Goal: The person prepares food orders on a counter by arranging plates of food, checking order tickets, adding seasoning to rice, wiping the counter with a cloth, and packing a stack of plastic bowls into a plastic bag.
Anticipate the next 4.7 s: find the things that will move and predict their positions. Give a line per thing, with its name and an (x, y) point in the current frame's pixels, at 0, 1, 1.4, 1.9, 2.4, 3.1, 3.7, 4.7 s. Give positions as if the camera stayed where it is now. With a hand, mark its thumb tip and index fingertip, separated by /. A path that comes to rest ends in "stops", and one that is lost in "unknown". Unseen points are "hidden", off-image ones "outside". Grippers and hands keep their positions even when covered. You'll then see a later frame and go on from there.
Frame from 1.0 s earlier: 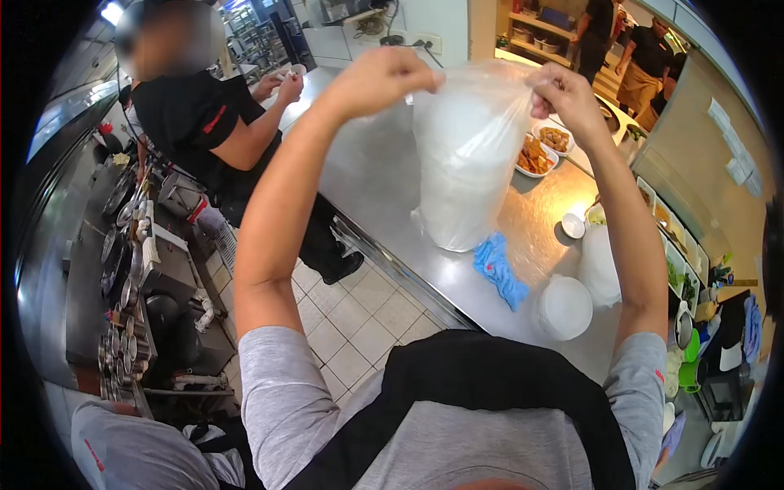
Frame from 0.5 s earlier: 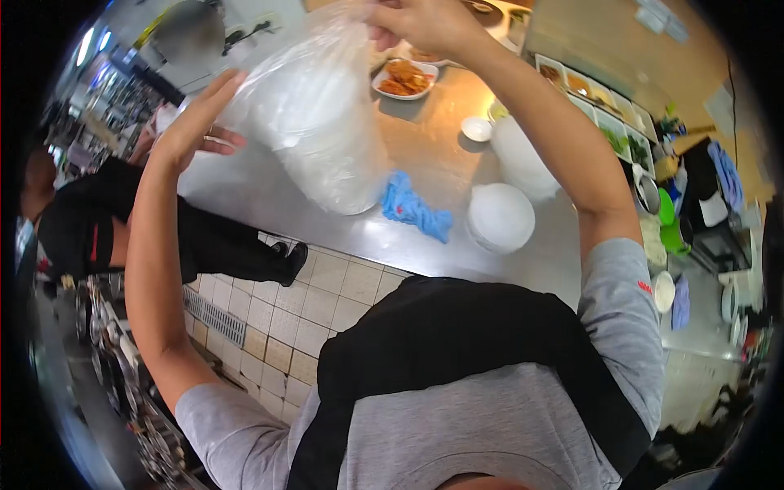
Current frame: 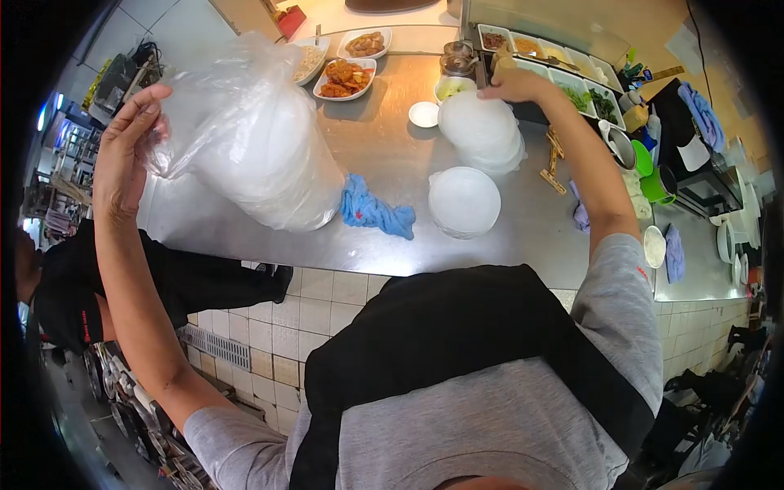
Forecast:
clear plastic bag of stacked bowls: (255, 145) (237, 164) (228, 175) (221, 199) (222, 190) (252, 136) (252, 138) (224, 170)
stack of wide translucent plastic lids: (478, 125) (422, 37) outside (174, 131) (197, 160) (245, 126) (243, 129) (212, 152)
stack of round translucent plastic lids: hidden hidden (460, 164) (460, 164) (460, 164) (494, 146) (498, 137) (112, 123)

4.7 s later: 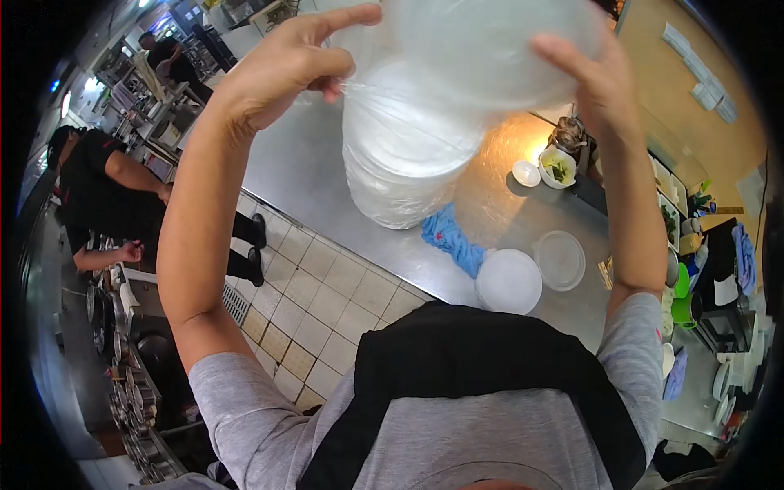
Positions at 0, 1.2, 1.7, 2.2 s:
clear plastic bag of stacked bowls: (407, 141) (410, 140) (382, 146) (377, 149)
stack of round translucent plastic lids: (496, 49) (424, 102) (401, 87) (394, 81)
left hand: (350, 66)/(377, 22) (359, 95)/(381, 49) (416, 112)/(356, 38) (429, 121)/(353, 44)
right hand: (558, 43)/(556, 10) (462, 77)/(448, 76) (397, 70)/(386, 67) (401, 65)/(396, 59)

